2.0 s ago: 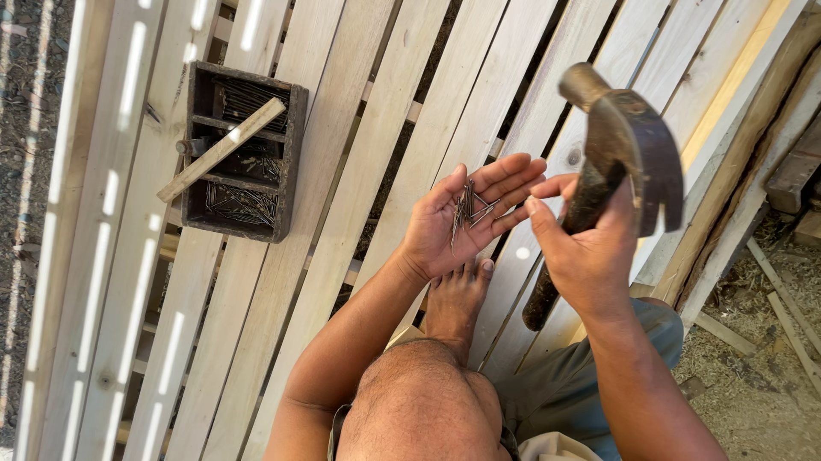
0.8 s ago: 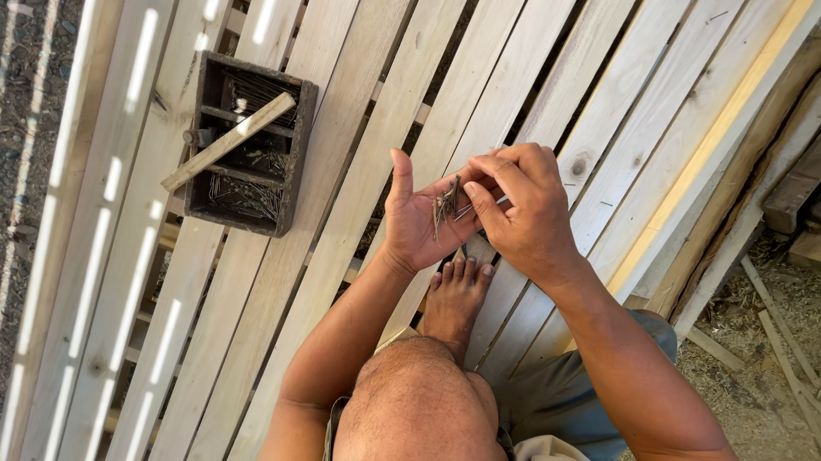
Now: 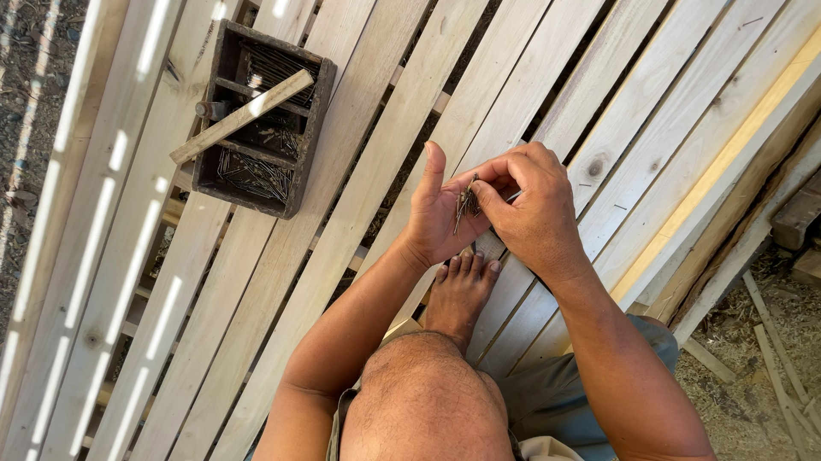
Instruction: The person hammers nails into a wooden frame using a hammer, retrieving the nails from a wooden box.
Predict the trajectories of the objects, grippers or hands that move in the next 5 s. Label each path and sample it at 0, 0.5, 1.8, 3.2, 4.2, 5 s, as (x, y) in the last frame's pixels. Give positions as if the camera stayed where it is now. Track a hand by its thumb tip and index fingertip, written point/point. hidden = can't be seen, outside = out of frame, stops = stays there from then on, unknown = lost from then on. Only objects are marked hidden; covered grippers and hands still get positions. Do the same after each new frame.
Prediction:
bunch of nails: (466, 202) (468, 200) (439, 254) (450, 217) (470, 239) hidden
single steel nail: hidden hidden hidden hidden (503, 238) (499, 263)
left hand: (421, 144)/(516, 165) (433, 140)/(516, 160) (431, 212)/(458, 223) (387, 161)/(494, 158) (468, 209)/(486, 235) (501, 257)/(500, 258)
right hand: (476, 184)/(482, 183) (486, 179)/(490, 182) (382, 143)/(374, 139) (772, 147)/(774, 148) (506, 246)/(513, 246) (530, 275)/(550, 260)

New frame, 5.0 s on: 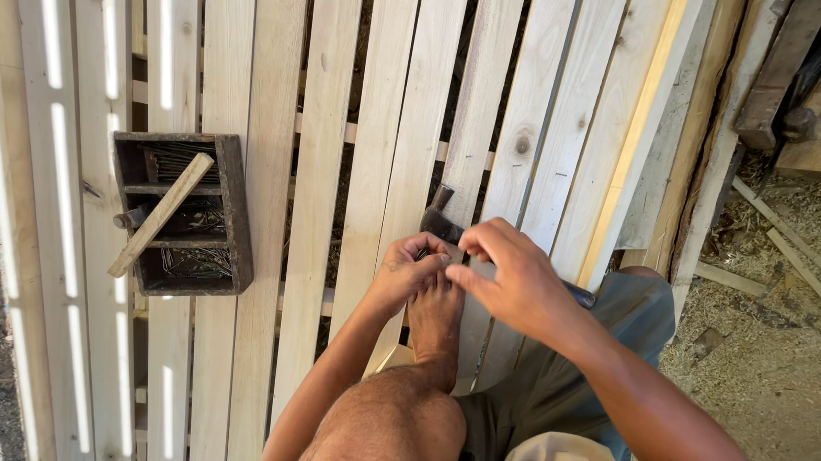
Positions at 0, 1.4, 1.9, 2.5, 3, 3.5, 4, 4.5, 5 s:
claw hammer: (464, 239) (465, 239) (480, 209) (442, 185) (441, 181) (443, 175) (497, 231) (441, 222) (459, 240)
short pale wood block: (393, 360) (393, 360) (393, 360) (393, 360) (393, 360) (393, 360) (393, 360) (366, 398) (353, 404)
single steel nail: (445, 260) (398, 135) (397, 136) (401, 136) (401, 137) (402, 131) (411, 144) stops
left hand: (445, 254)/(445, 255) (391, 139)/(391, 130) (394, 137)/(394, 130) (399, 138)/(397, 132) (400, 138)/(398, 132) (398, 134)/(398, 125) (321, 351)/(313, 354) (371, 415)/(351, 408) (376, 379)/(348, 392)
right hand: (448, 272)/(464, 250) (474, 259)/(479, 238) (471, 238)/(475, 244) (441, 202)/(454, 194) (439, 202)/(453, 198) (440, 194)/(453, 195) (490, 252)/(492, 254) (452, 245)/(452, 249) (459, 266)/(463, 269)

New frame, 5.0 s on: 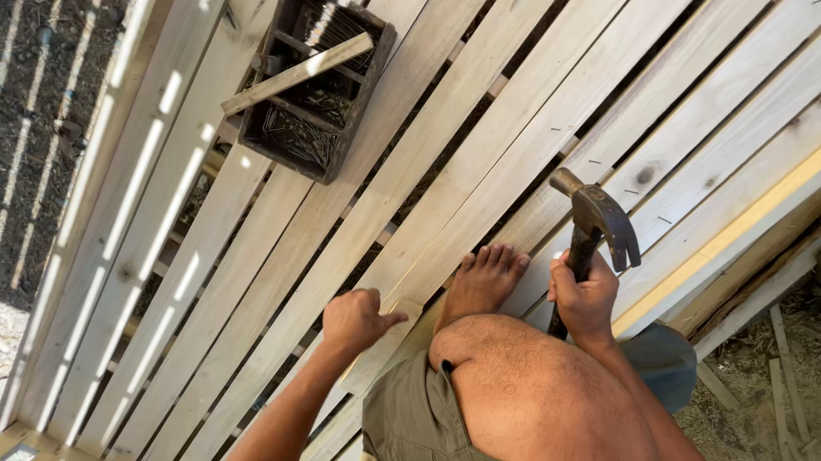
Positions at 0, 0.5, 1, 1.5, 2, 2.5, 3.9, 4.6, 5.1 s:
claw hammer: (584, 243) (577, 252) (607, 219) (611, 201) (606, 210) (617, 216) (584, 160) (615, 179) (582, 172)
bunch of nails: hidden hidden (514, 195) (539, 193) (521, 213) hidden hidden (500, 167) (536, 173)
short pale wood block: (385, 341) (376, 346) (357, 319) stops
single steel nail: hidden hidden hidden hidden (559, 218) (526, 96) (533, 96) (534, 88) (534, 88)
left hand: (404, 328)/(370, 327) (353, 312)/(331, 315) (495, 162)/(525, 171) (520, 160)/(559, 161) (545, 222)/(546, 218) (523, 100)/(524, 97) (531, 96)/(533, 91) (483, 142)/(520, 144) (512, 137)/(559, 135)
right hand: (556, 266)/(559, 270) (550, 261)/(556, 268) (544, 236)/(571, 234) (561, 207)/(579, 208) (561, 223)/(570, 232) (577, 227)/(584, 234) (564, 167)/(574, 159) (562, 202)/(584, 195) (530, 188)/(558, 176)

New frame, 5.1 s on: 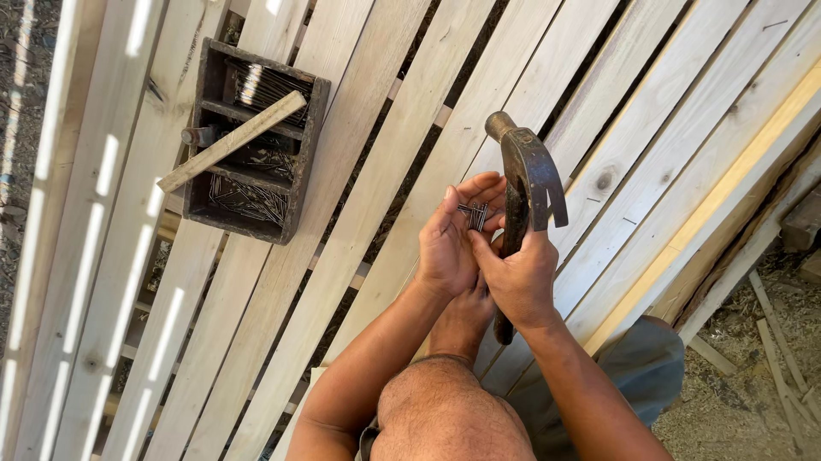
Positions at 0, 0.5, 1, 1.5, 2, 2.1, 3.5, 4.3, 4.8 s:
claw hammer: (518, 211) (530, 208) (517, 211) (537, 204) (531, 211) (528, 207) (454, 148) (502, 225) (513, 218)
bunch of nails: (476, 215) (454, 222) hidden hidden hidden hidden hidden (451, 252) hidden
single steel nail: hidden (472, 233) (477, 241) (421, 137) (411, 98) (409, 99) (410, 101) hidden hidden
left hand: (446, 184)/(492, 175) (439, 190)/(465, 198) (486, 246)/(481, 247) (417, 139)/(422, 134) (409, 99)/(412, 95) (409, 100)/(412, 96) (413, 104)/(413, 95) (419, 224)/(473, 212) (438, 248)/(457, 235)
right hand: (472, 233)/(496, 218) (483, 229)/(505, 228) (483, 227)/(502, 226) (502, 222)/(514, 227) (498, 223)/(507, 228) (497, 221)/(507, 225) (444, 159)/(457, 159) (467, 251)/(482, 237) (474, 233)/(487, 232)

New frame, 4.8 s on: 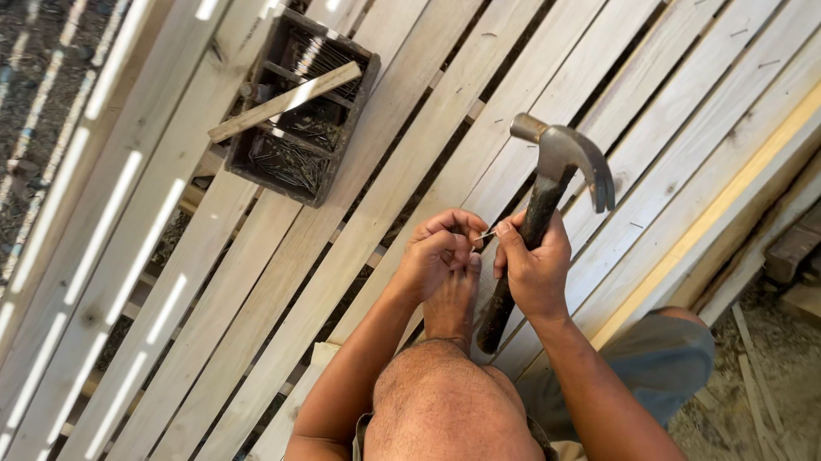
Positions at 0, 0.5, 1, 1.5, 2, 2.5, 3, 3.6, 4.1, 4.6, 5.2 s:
claw hammer: (541, 211) (508, 182) (516, 192) (506, 174) (499, 148) (463, 72) (481, 73) (455, 69) (482, 131) (483, 141) (479, 134)
single steel nail: (485, 236) (466, 194) (376, 82) (401, 43) (403, 40) (403, 37) (404, 36) (402, 32) hidden hidden hidden
left hand: (463, 235)/(482, 224) (458, 187)/(461, 190) (375, 82)/(375, 79) (399, 44)/(401, 35) (401, 39)/(401, 35) (401, 39)/(402, 32) (401, 39)/(402, 32) (401, 45)/(401, 36) (382, 66)/(399, 59) (396, 122)/(439, 107) (395, 130)/(431, 114)
right hand: (502, 222)/(514, 223) (477, 195)/(486, 199) (486, 204)/(494, 207) (479, 192)/(484, 196) (475, 167)/(479, 174) (445, 96)/(447, 97) (461, 95)/(461, 100) (436, 96)/(444, 81) (452, 144)/(463, 145) (445, 164)/(458, 150) (446, 158)/(455, 150)

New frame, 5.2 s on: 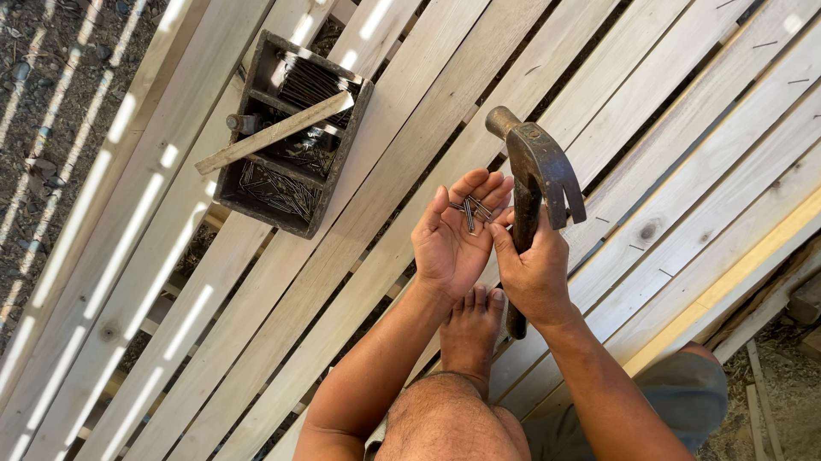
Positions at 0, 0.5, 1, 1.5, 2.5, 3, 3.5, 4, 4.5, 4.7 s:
claw hammer: (529, 205) (533, 192) (532, 175) (501, 134) (453, 73) (437, 90) (589, 212) (567, 325) (601, 350) (597, 335)
dark wooden nail box: (294, 134) (294, 134) (274, 102) (236, 14) (236, 14) (236, 14) (236, 14) (269, 118) (535, 48) (660, 92)
single steel nail: hidden (489, 212) (393, 55) (398, 41) (405, 40) (400, 42) hidden hidden hidden hidden
left hand: (439, 192)/(478, 179) (480, 213)/(481, 212) (393, 56)/(395, 49) (395, 42)/(395, 33) (401, 44)/(400, 41) (399, 40)/(399, 33) (272, 170)/(281, 193) (265, 195)/(276, 215) (391, 70)/(369, 104) (539, 49)/(502, 68)
right hand: (491, 226)/(503, 219) (498, 216)/(513, 212) (492, 202)/(505, 200) (463, 166)/(478, 161) (432, 96)/(443, 74) (426, 100)/(444, 99) (549, 225)/(555, 234) (543, 327)/(549, 321) (580, 354)/(588, 347) (583, 350)/(592, 351)

